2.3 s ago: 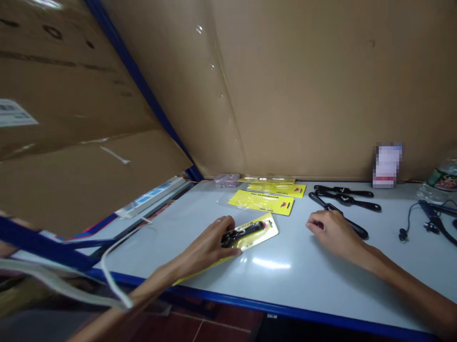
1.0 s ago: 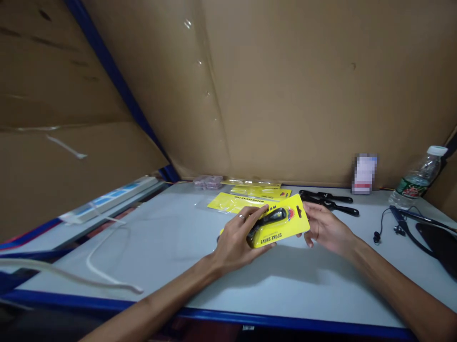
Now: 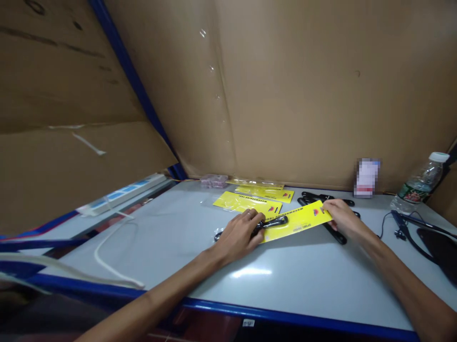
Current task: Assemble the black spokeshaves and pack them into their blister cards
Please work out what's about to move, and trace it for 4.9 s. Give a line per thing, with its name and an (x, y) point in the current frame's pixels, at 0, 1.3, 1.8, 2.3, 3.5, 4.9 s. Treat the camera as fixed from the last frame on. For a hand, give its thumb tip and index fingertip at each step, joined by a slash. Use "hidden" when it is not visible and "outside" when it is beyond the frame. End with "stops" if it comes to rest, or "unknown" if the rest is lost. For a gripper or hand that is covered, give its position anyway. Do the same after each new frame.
yellow blister card: (284, 224) (277, 195) (247, 189) (204, 203) stops
black spokeshave: (251, 227) (263, 238) (263, 238) (260, 240) (314, 210) (293, 231)
black spokeshave: (323, 218) (323, 218) (323, 218) (323, 218) (320, 205) (320, 202)
left hand: (262, 228)/(266, 225) (271, 211)/(276, 188) (253, 202)/(263, 181) (242, 204)/(247, 183) (268, 221)/(287, 215) (273, 235)/(275, 238)
right hand: (323, 208)/(324, 214) (323, 195)/(325, 200) (318, 195)/(316, 201) (287, 244)/(288, 242) (343, 219)/(333, 218) (300, 239)/(304, 239)

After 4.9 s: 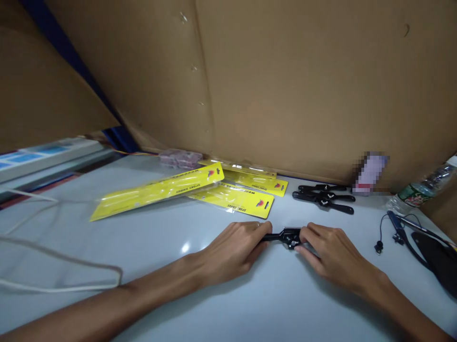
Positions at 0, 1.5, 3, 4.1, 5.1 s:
silver thumb screw: (292, 244) (286, 245) (289, 235) (288, 239) (288, 240)
left hand: (263, 242)/(266, 244) (272, 246)/(264, 252) (275, 238)/(268, 240) (274, 241)/(265, 245) (272, 241)/(263, 245)
right hand: (298, 246)/(303, 246) (287, 247)/(294, 255) (297, 240)/(288, 241) (303, 233)/(290, 231) (306, 238)/(288, 235)

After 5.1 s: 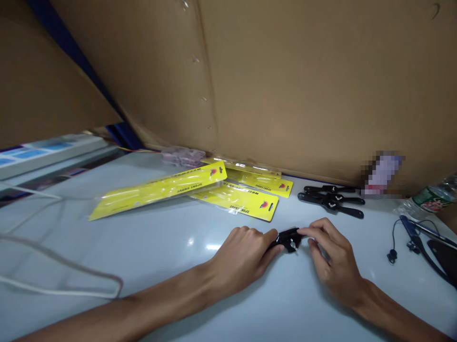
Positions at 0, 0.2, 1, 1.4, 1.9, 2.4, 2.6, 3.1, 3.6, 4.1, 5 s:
black spokeshave: (289, 238) (289, 239) (288, 239) (286, 239) (287, 238) (288, 237) (286, 237) (287, 236) (289, 235) (288, 233) (279, 208)
flat steel spokeshave blade: hidden hidden hidden hidden hidden hidden hidden hidden (288, 235) (287, 234) (305, 227)
small black cap plate: (292, 244) (291, 245) (290, 245) (288, 245) hidden hidden hidden hidden (305, 248) stops
silver thumb screw: (293, 245) (293, 246) (292, 247) (293, 245) (289, 246) (293, 244) (297, 245) (306, 246) (315, 248) (316, 245) (315, 236)
left hand: (277, 246)/(267, 249) (277, 246)/(267, 249) (277, 246)/(265, 251) (276, 246)/(265, 252) (277, 246)/(265, 252) (278, 245)/(267, 250) (278, 245)/(267, 250) (276, 244)/(265, 252) (272, 241)/(267, 249) (273, 236)/(267, 244) (272, 216)/(261, 228)
right hand: (313, 246)/(294, 242) (314, 249)/(297, 256) (312, 251)/(296, 262) (315, 251)/(293, 252) (310, 249)/(288, 245) (295, 246)/(291, 238) (292, 243)/(293, 246) (297, 246)/(293, 252) (321, 250)/(315, 254) (319, 244)/(314, 250) (310, 232)/(322, 250)

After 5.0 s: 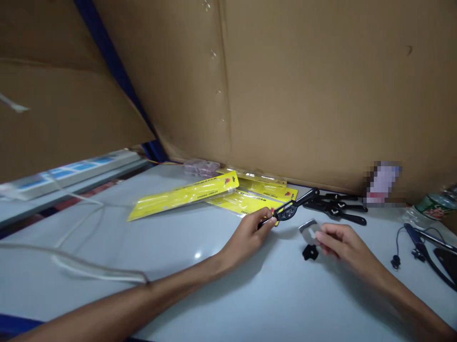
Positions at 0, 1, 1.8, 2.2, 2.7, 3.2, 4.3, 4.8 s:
black spokeshave: (285, 211) (275, 214) stops
black spokeshave: (335, 213) (335, 210) (334, 214) (310, 265) (318, 238) (307, 261) (302, 254) (302, 252)
flat steel spokeshave blade: (308, 229) (305, 238) (305, 238) (305, 238) (311, 217) stops
small black cap plate: (310, 253) (310, 253) (310, 253) (310, 253) (320, 215) stops
silver thumb screw: (318, 237) (322, 244) (322, 244) (322, 244) (330, 227) stops
black cap plate with steel blade: hidden hidden hidden (311, 270) (318, 241) hidden hidden hidden
silver thumb screw: hidden hidden hidden (311, 272) (318, 241) hidden (308, 259) (308, 257)
left hand: (278, 218)/(269, 229) (268, 218)/(260, 224) (269, 215)/(270, 212) (284, 257)/(294, 234) (285, 251)/(292, 233) (287, 270)/(280, 271) (280, 275)/(289, 275) (281, 273)/(291, 270)
right hand: (312, 233)/(324, 250) (351, 204)/(359, 223) (352, 224)/(349, 224) (339, 269)/(336, 271) (338, 246)/(340, 252) (309, 259)/(325, 269) (307, 263)/(316, 274) (308, 260)/(315, 272)

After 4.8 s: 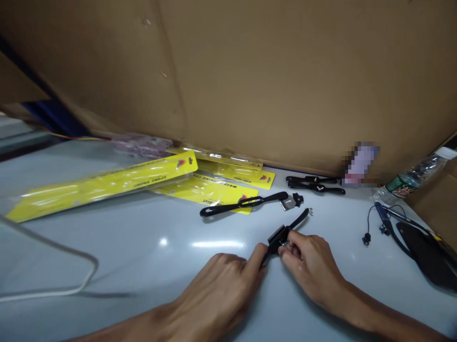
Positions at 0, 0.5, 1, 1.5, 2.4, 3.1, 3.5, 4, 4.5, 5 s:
left hand: (253, 268)/(265, 262) (254, 266)/(263, 261) (255, 259)/(259, 255) (256, 258)/(260, 254) stops
right hand: (284, 249)/(292, 261) (284, 251)/(289, 261) (288, 239)/(291, 243) (290, 250)/(281, 261) (295, 257)/(286, 273) (296, 253)/(284, 267) (294, 258)/(278, 273) (301, 239)/(284, 242) (297, 250)/(278, 258) (309, 248)/(294, 265)

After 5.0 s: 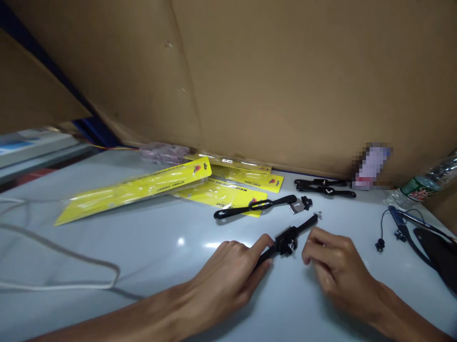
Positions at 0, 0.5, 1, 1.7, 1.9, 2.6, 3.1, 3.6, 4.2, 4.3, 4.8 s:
black spokeshave: (286, 239) (286, 239) (285, 239) (282, 234) (284, 230) (285, 228) (283, 229) (266, 215) (266, 213) (267, 214) (271, 215)
black spokeshave: (327, 191) (327, 191) (327, 191) (327, 191) (327, 191) (327, 191) (327, 191) (327, 191) (328, 195) (329, 195) (305, 240)
black cap plate with steel blade: (288, 245) (287, 244) (285, 242) (283, 238) (282, 235) (283, 233) (284, 239) (298, 241) stops
silver thumb screw: (291, 246) (290, 244) (291, 247) (287, 240) (286, 239) (285, 239) (288, 244) (321, 243) (321, 243) (321, 243) hidden
left hand: (265, 258)/(269, 254) (266, 258)/(271, 251) (264, 256)/(269, 250) (263, 250)/(267, 246) (262, 251)/(266, 248) (262, 249)/(266, 242) (253, 249)/(269, 243) (253, 222)/(256, 221) (252, 220)/(249, 221) (254, 221)/(252, 221) (272, 251)/(276, 222)
right hand: (318, 253)/(304, 270) (295, 245)/(290, 247) (295, 247)/(289, 250) (291, 242)/(286, 239) (289, 240)/(288, 246) (288, 241)/(291, 230) (292, 244)/(291, 254) (320, 211)/(320, 218) (340, 201)/(336, 199) (340, 202)/(337, 200) (329, 242)/(326, 244)

